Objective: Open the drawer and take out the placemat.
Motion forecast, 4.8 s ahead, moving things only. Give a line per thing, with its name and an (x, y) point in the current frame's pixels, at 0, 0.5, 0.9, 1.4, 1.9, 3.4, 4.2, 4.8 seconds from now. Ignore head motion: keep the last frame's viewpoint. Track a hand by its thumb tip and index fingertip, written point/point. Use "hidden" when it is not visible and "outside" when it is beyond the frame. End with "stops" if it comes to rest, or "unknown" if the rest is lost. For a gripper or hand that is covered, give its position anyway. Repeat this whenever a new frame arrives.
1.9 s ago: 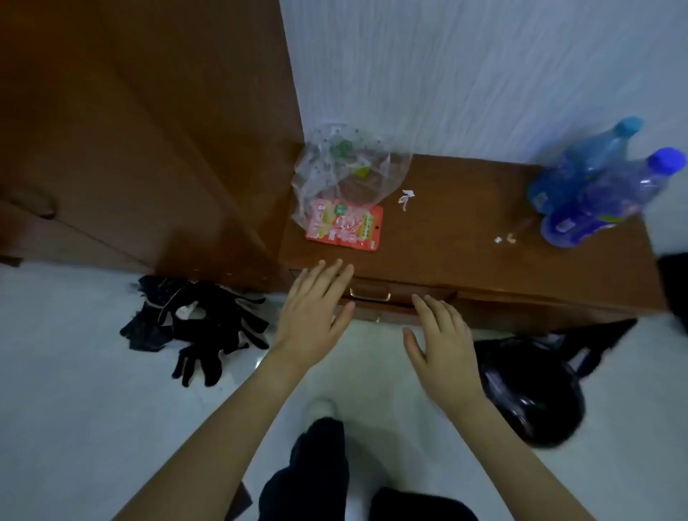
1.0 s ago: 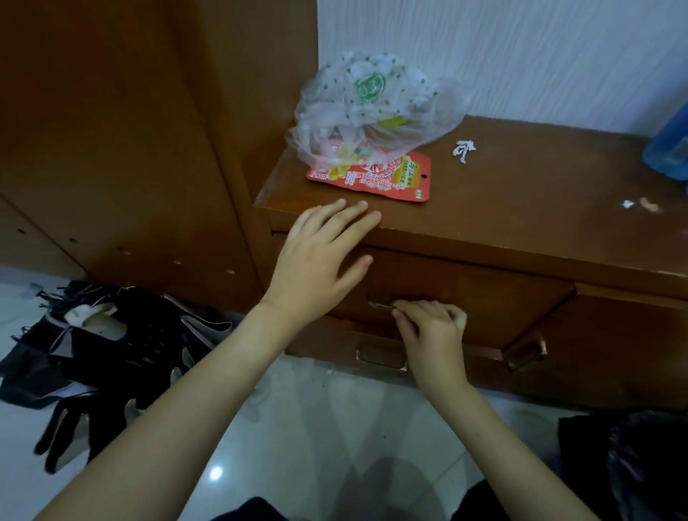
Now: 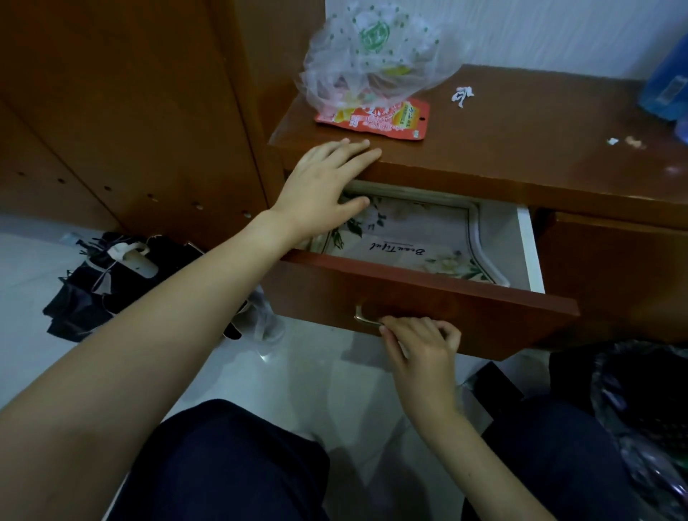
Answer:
brown wooden drawer: (414, 279) (415, 295) (415, 301) (412, 301) (398, 299) stops
white floral 'Beautiful' placemat: (400, 245) (400, 245) (400, 245) (400, 245) (400, 245) (400, 245) (400, 245) (394, 258)
left hand: (367, 196)/(375, 147) (367, 198)/(374, 149) (368, 198)/(374, 149) (368, 198)/(375, 148) (367, 193)/(373, 158) (347, 261)/(348, 240) (359, 306)/(346, 272) (356, 307)/(343, 267)
right hand: (386, 329)/(381, 321) (384, 350)/(379, 341) (383, 360)/(380, 351) (388, 363)/(385, 347) (458, 221)/(461, 196) (443, 280)/(445, 258) (461, 320)/(454, 299) (460, 320)/(467, 297)

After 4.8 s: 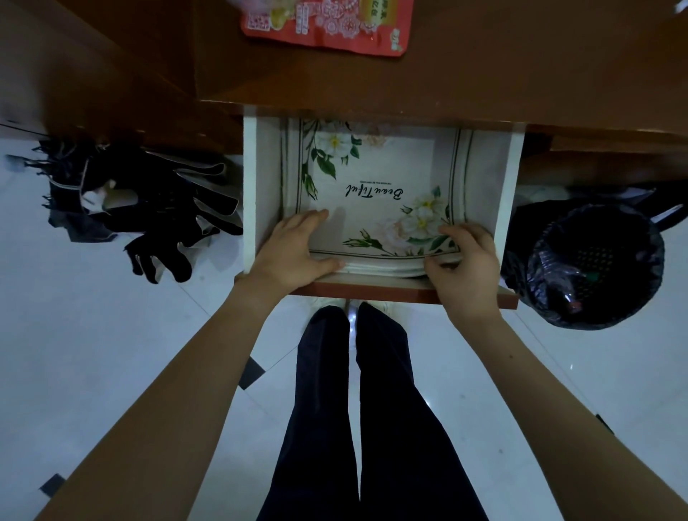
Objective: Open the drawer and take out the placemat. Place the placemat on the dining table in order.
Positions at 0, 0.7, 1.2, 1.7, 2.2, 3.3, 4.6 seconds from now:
white floral 'Beautiful' placemat: (375, 191) (375, 193) (375, 194) (386, 190) (391, 238) hidden hidden
left hand: (343, 259)/(326, 205) (336, 253)/(320, 211) (336, 257)/(321, 215) (334, 240)/(313, 207) (309, 291)/(280, 250) unknown
right hand: (431, 262)/(441, 234) (435, 254)/(458, 229) (425, 250)/(440, 227) (448, 248)/(473, 205) (479, 311)/(503, 257) unknown

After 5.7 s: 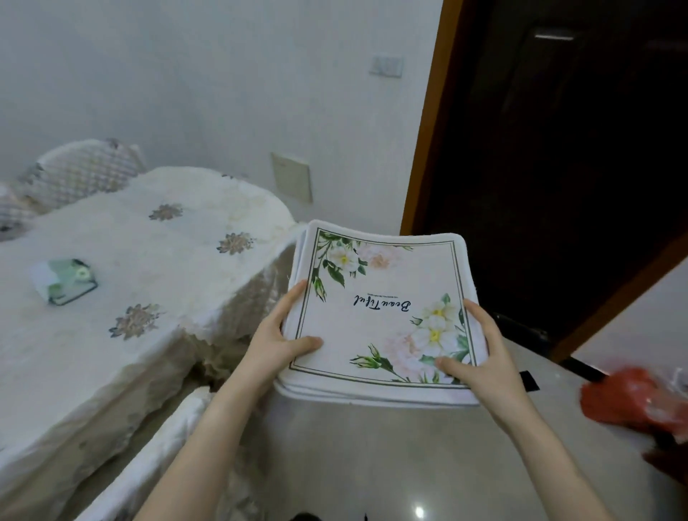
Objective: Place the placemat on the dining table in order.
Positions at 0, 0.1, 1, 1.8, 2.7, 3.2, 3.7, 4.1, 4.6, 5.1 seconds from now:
white floral 'Beautiful' placemat: (382, 309) (382, 283) (368, 169) (267, 166) (204, 180) (207, 197) (206, 191) (204, 184) (194, 150) (223, 188)
left hand: (320, 342)/(308, 282) (333, 309)/(317, 254) (352, 164)/(339, 143) (274, 164)/(252, 157) (229, 167)/(215, 174) (235, 181)/(230, 193) (234, 178)/(227, 189) (232, 171)/(221, 178) (231, 147)/(219, 144) (262, 183)/(248, 178)
right hand: (438, 366)/(461, 305) (438, 324)/(455, 269) (401, 166)/(402, 143) (294, 146)/(276, 134) (209, 153)/(186, 152) (210, 168)/(194, 171) (203, 162)/(189, 166) (198, 157)/(181, 159) (190, 136)/(170, 129) (219, 167)/(197, 163)

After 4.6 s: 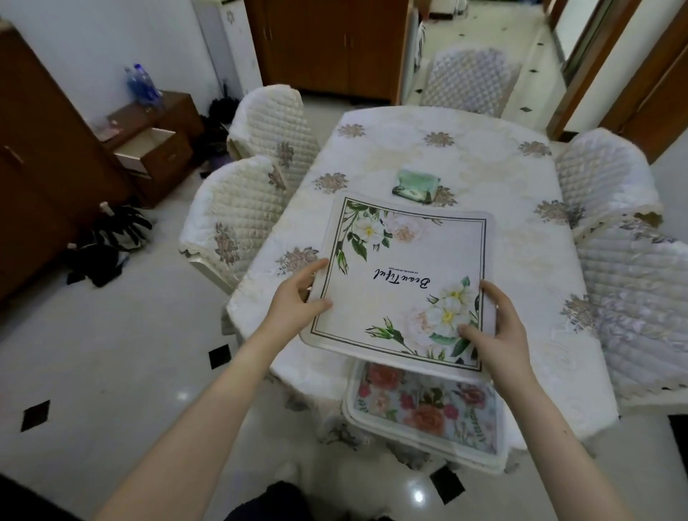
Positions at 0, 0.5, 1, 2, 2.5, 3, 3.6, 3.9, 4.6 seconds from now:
white floral 'Beautiful' placemat: (402, 281) (306, 250) (317, 239) (322, 251) stops
left hand: (328, 303)/(328, 262) (244, 263)/(248, 227) (266, 244)/(270, 221) (312, 215)/(314, 203) (324, 225)/(325, 214) (308, 222)/(306, 207) (306, 262)/(309, 248) (305, 267)/(310, 252) (281, 266)/(284, 248)
right hand: (462, 325)/(480, 281) (344, 284)/(360, 249) (345, 260)/(359, 233) (335, 219)/(341, 209) (333, 224)/(338, 214) (354, 233)/(365, 219) (312, 260)/(320, 249) (311, 265)/(319, 252) (339, 278)/(347, 262)

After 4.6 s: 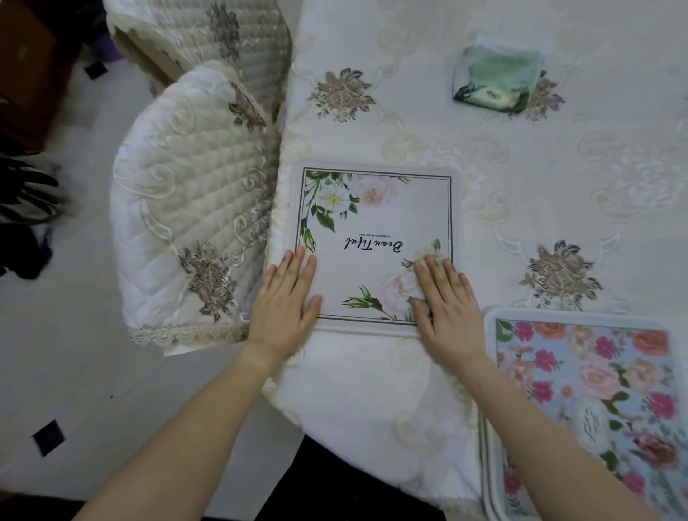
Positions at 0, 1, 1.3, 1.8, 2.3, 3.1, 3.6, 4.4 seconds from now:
light blue placemat with pink roses: (591, 421) (591, 421) (591, 421) (591, 421) (591, 421) (563, 413) (656, 446) outside
left hand: (316, 293)/(309, 256) (374, 466)/(377, 414) (475, 498)/(462, 439) (627, 497)/(596, 429) (534, 441)/(509, 395) (536, 471)/(537, 414) (635, 492)/(653, 431) outside
right hand: (420, 298)/(423, 262) outside/(530, 476) outside/(635, 492) outside (667, 455)/(673, 416) outside outside outside

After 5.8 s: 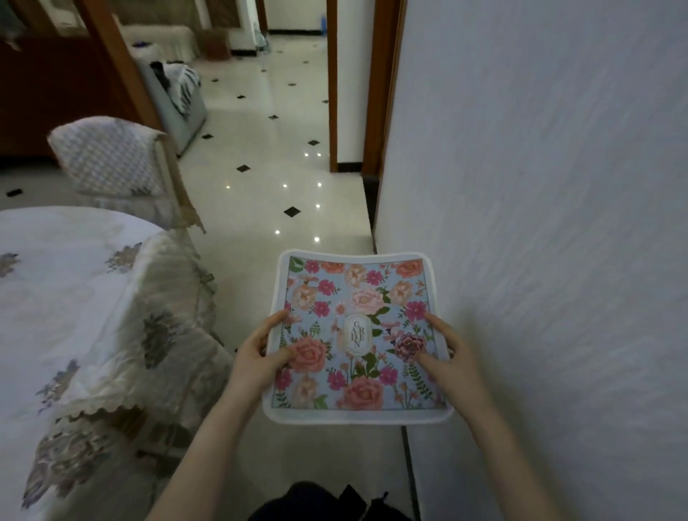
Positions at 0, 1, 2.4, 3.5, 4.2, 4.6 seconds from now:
light blue placemat with pink roses: (357, 335) (285, 165) (70, 180) (30, 235) (33, 239) (33, 239)
left hand: (299, 348)/(290, 312) (253, 172)/(244, 156) (68, 199)/(37, 197) (21, 257)/outside outside outside
right hand: (414, 352)/(425, 314) (317, 166)/(320, 150) (91, 157)/(68, 151) (53, 209)/(35, 205) outside outside

